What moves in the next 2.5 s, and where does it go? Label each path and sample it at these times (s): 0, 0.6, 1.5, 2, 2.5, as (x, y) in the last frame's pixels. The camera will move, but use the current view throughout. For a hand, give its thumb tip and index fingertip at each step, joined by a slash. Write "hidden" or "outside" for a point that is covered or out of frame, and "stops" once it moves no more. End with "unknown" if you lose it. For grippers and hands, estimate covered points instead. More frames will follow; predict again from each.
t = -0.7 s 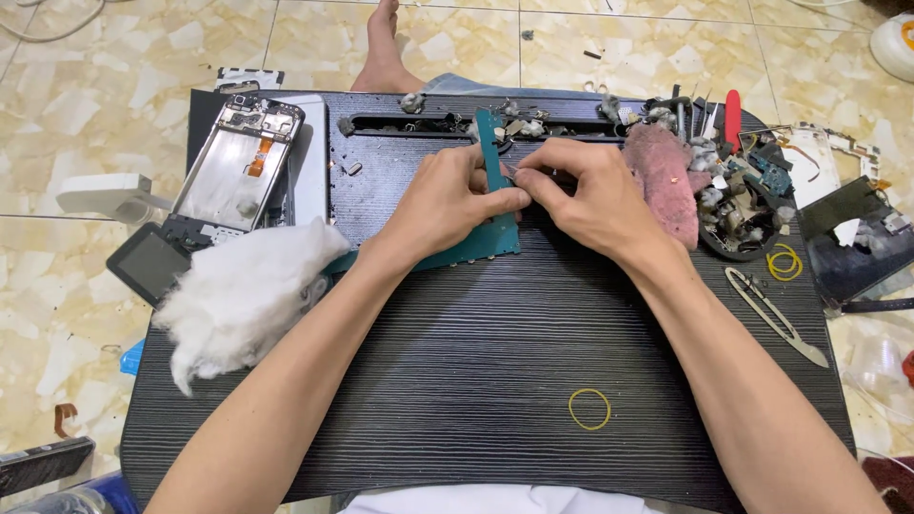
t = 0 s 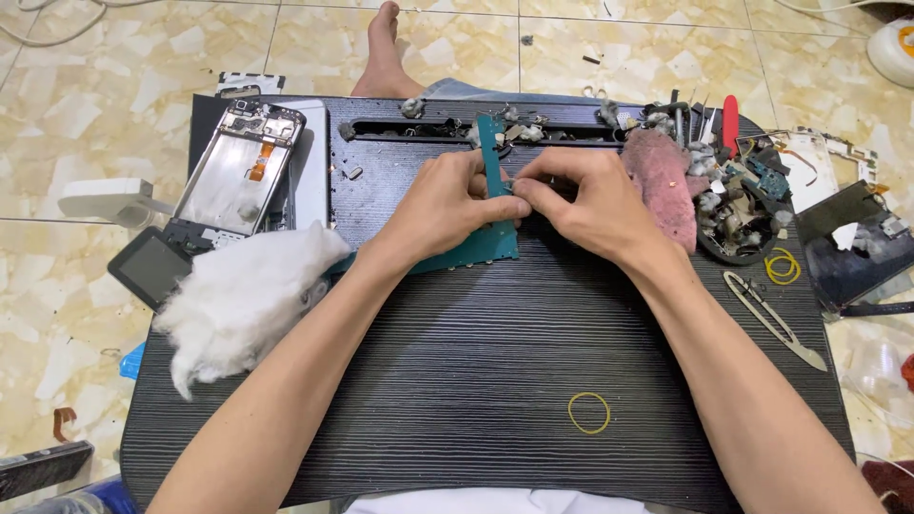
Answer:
teal L-shaped circuit board: (496, 243) (500, 254) (506, 273) (506, 271) (508, 254)
left hand: (527, 201)/(503, 192) (526, 170)/(522, 175) (531, 193)/(543, 165) (526, 187)/(539, 159) (511, 164)/(520, 144)
right hand: (520, 184)/(515, 193) (534, 155)/(523, 141) (535, 155)/(515, 138) (534, 150)/(515, 134) (552, 142)/(541, 121)

